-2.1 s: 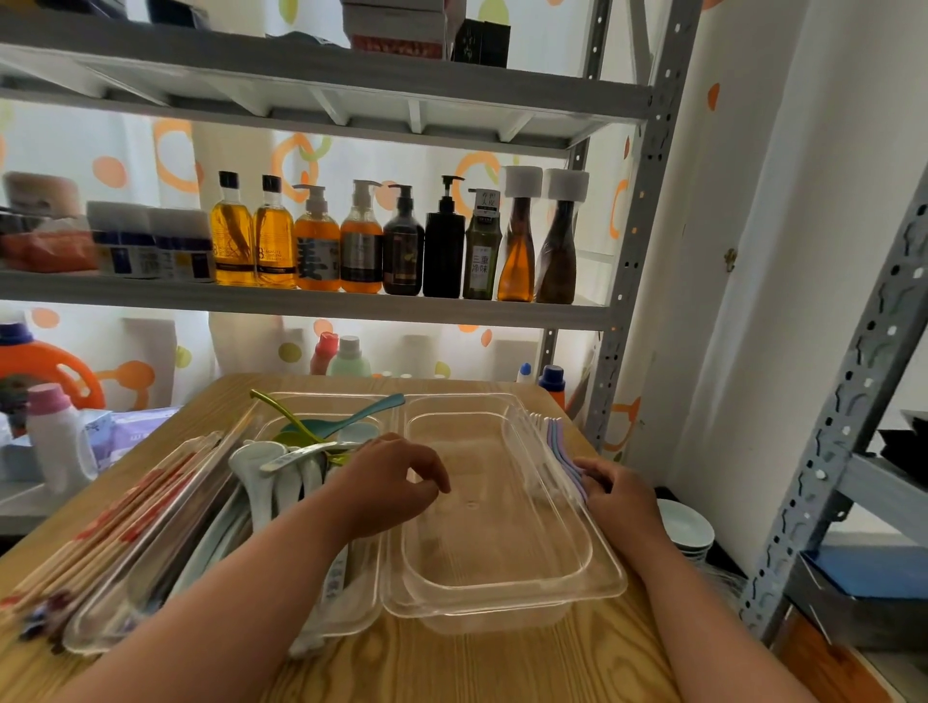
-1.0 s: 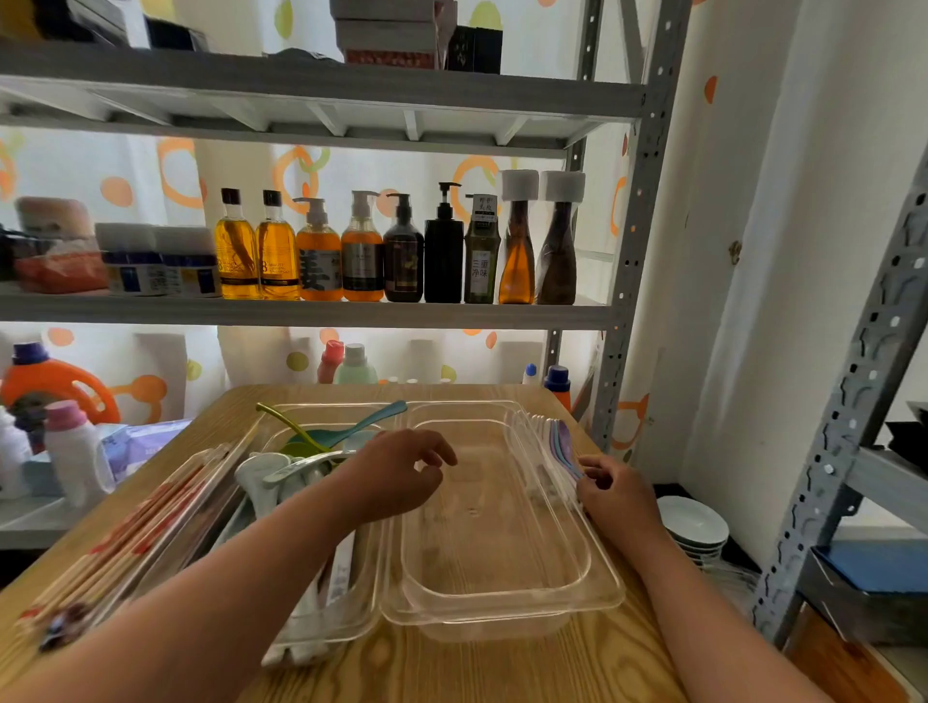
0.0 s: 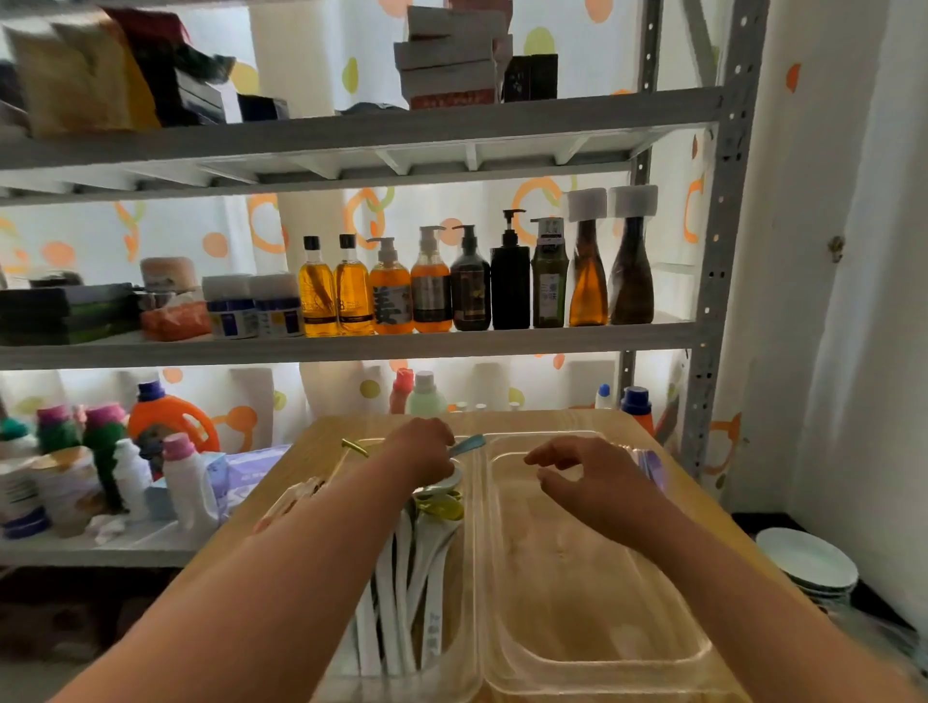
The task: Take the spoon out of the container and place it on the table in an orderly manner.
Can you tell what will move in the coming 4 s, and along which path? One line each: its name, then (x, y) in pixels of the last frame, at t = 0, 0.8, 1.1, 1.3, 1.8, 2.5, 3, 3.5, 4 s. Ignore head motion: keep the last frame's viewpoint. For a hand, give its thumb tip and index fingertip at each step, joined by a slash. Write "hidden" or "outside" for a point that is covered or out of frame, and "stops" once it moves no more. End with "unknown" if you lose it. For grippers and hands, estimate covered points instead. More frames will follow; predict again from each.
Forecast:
blue plastic spoon: (461, 448) (453, 410) (438, 428) (472, 456) (485, 518) (661, 470) (699, 495) (682, 499) (680, 501)
left hand: (453, 464)/(454, 442) (452, 408)/(448, 410) (445, 430)/(462, 404) (459, 455)/(488, 430) (461, 499)/(476, 486) (532, 483)/(534, 459) (528, 501)/(537, 485) (525, 505)/(535, 494) (526, 504)/(536, 493)
right hand: (530, 462)/(519, 448) (505, 464)/(490, 447) (481, 444)/(483, 381) (469, 438)/(480, 411) (496, 483)/(520, 483) (671, 476)/(664, 467) (715, 509)/(713, 503) (700, 511)/(693, 502) (693, 512)/(697, 496)

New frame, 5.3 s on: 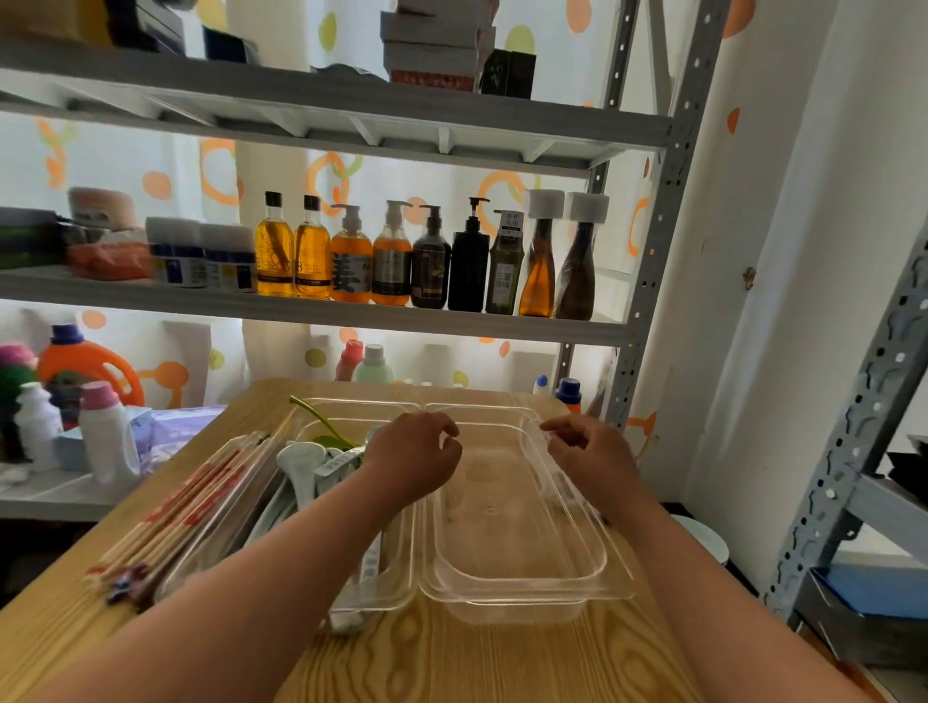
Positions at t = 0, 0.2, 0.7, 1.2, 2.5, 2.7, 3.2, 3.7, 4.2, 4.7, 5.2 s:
green plastic spoon: (322, 420) (322, 420) (332, 427) (333, 429) (359, 434) (395, 429) (495, 417) (612, 431) (605, 461) (593, 462) (585, 461)
left hand: (456, 432)/(457, 422) (405, 410)/(404, 403) (306, 410)/(312, 391) (301, 408)/(310, 402) (356, 406)/(377, 392) (395, 483)/(435, 464) (485, 516)/(523, 508) (464, 467)/(472, 450) (448, 459)/(456, 446) (449, 453)/(455, 441) (440, 459)/(451, 437)
right hand: (545, 431)/(540, 420) (484, 423)/(477, 411) (414, 426)/(406, 421) (422, 431)/(411, 425) (409, 428)/(388, 436) (430, 436)/(423, 446) (492, 443)/(481, 450) (603, 449)/(598, 446) (618, 476)/(618, 470) (608, 480)/(606, 487) (587, 477)/(593, 476)

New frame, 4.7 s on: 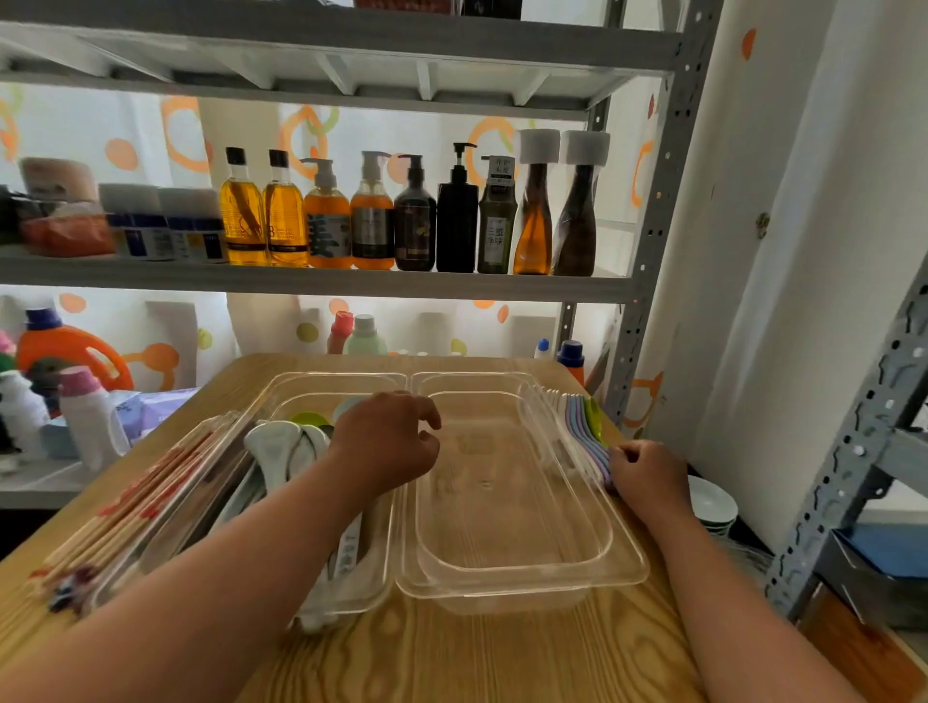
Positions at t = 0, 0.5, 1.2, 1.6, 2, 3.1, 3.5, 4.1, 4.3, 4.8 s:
green plastic spoon: (312, 422) (312, 422) (312, 422) (312, 422) (298, 420) (265, 415) (316, 387) (331, 362) (339, 348) (444, 415)
left hand: (437, 426)/(443, 412) (427, 433)/(439, 408) (432, 434)/(439, 412) (433, 416)/(439, 407) (398, 386)/(401, 378) (379, 424)/(381, 416) (353, 339)/(362, 330) (346, 338)/(396, 316) (398, 450)/(457, 432) (442, 475)/(508, 454)
right hand: (615, 447)/(612, 454) (592, 444)/(598, 443) (593, 446)/(599, 437) (591, 440)/(588, 429) (534, 407)/(523, 395) (402, 411)/(388, 405) (399, 412)/(397, 385) (414, 377)/(393, 388) (406, 393)/(395, 397) (466, 409)/(449, 409)

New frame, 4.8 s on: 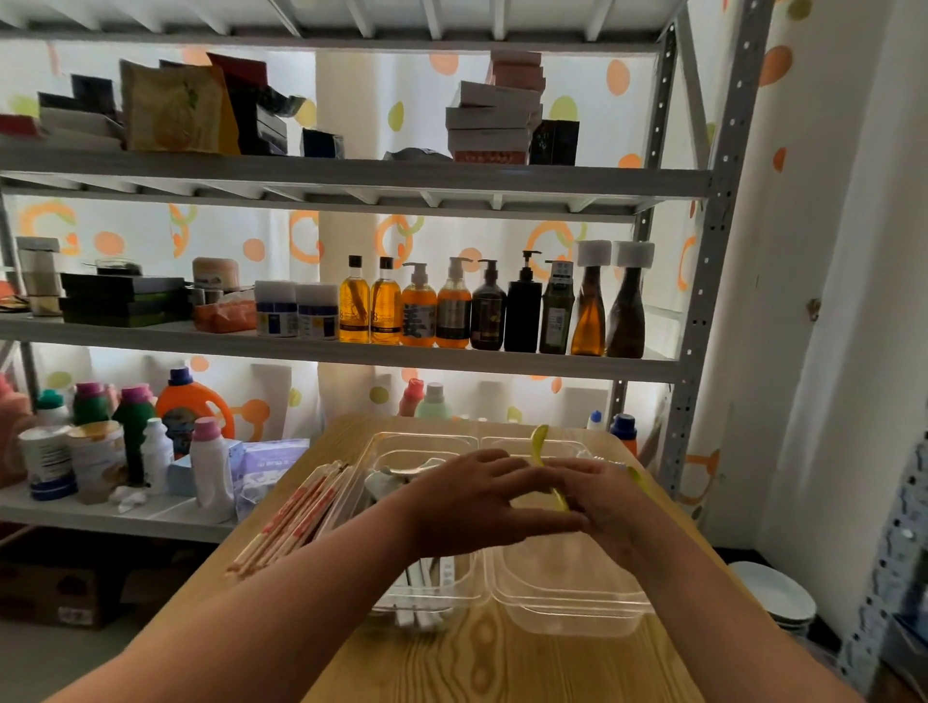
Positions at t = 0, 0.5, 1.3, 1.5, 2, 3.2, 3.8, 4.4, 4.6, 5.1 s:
green plastic spoon: (547, 467) (663, 473) (656, 500) (652, 495) (662, 509) stops
long white spoon: (413, 470) (413, 470) (413, 470) (413, 470) (413, 470) (413, 470) (412, 470) (458, 433) (515, 450) (647, 478)
left hand: (534, 514)/(583, 501) (516, 504)/(528, 452) (501, 478)/(507, 480) (499, 480)/(507, 484) (500, 478)/(507, 482) (442, 455)/(440, 438) (419, 451)/(411, 453) (467, 431)/(458, 428) (517, 465)/(508, 464) (583, 543)/(574, 513)
right hand: (545, 468)/(532, 467) (668, 493)/(670, 491) (672, 522)/(669, 514) (668, 518)/(663, 503) (669, 515)/(663, 497) (574, 468)/(567, 447) (502, 488)/(493, 474) (495, 457)/(480, 462) (523, 434)/(510, 454) (635, 478)/(625, 493)

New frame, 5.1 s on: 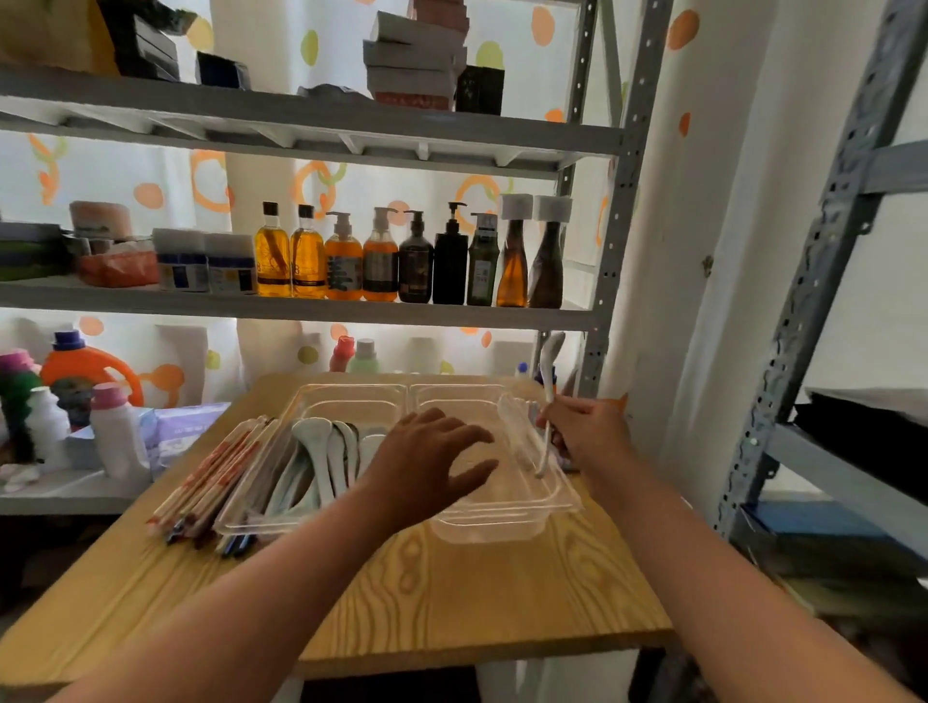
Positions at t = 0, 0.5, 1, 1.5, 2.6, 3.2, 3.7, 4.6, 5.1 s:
long white spoon: (550, 401) (608, 520) (594, 551) (589, 546) (586, 544) (584, 543) (569, 531) stops
left hand: (497, 462)/(491, 440) (442, 454)/(437, 435) (443, 452)/(433, 436) (442, 452)/(433, 439) (440, 452)/(435, 443) (439, 452)/(435, 443) (442, 410)/(436, 407) (341, 476)/(313, 451) (340, 447)/(312, 444)
right hand: (543, 406)/(534, 419) (601, 524)/(591, 528) (577, 522)/(563, 514) (570, 525)/(568, 503) (565, 514)/(564, 496) (564, 508)/(564, 495) (593, 454)/(576, 443) (423, 453)/(411, 443) (424, 468)/(411, 455)

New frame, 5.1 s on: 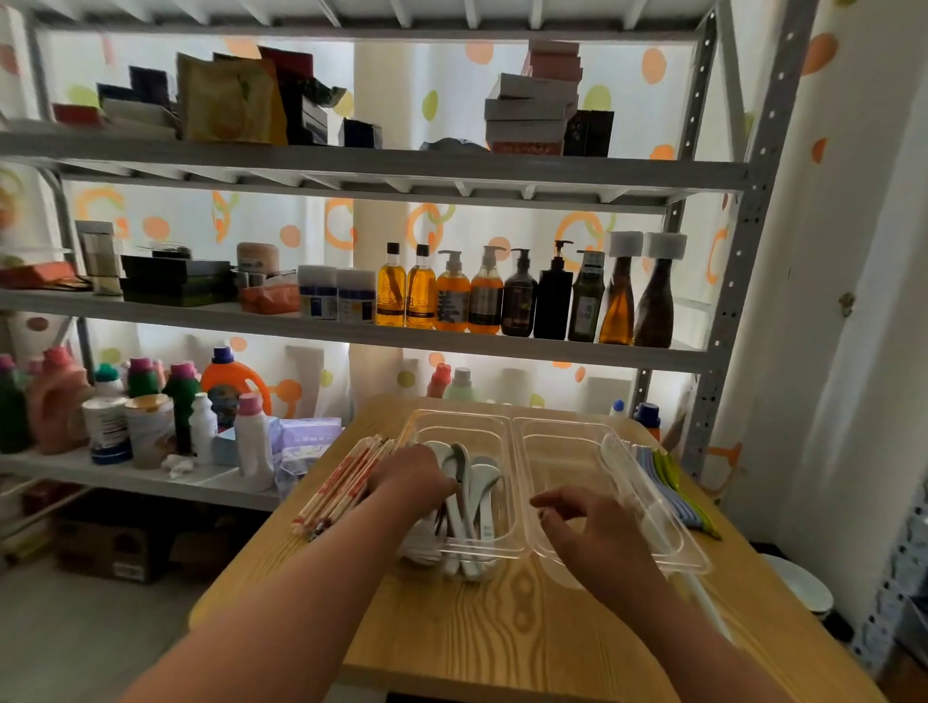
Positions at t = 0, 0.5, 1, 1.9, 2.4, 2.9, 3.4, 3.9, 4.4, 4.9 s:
long white spoon: (451, 496) (493, 454) (582, 467) (717, 580) (714, 617) (705, 614) (715, 609) (709, 610) (695, 603) (698, 592)
left hand: (455, 472)/(428, 467) (503, 461)/(504, 477) (585, 474)/(603, 484) (535, 473)/(536, 465) stops
right hand: (542, 504)/(528, 489) (524, 476)/(511, 469) (579, 483)/(581, 449) (716, 585)/(714, 572) (716, 581)/(703, 575) (672, 591)/(687, 558) (687, 596)/(693, 563) (689, 570)/(679, 557) (666, 588)/(671, 567) (675, 579)/(677, 581)

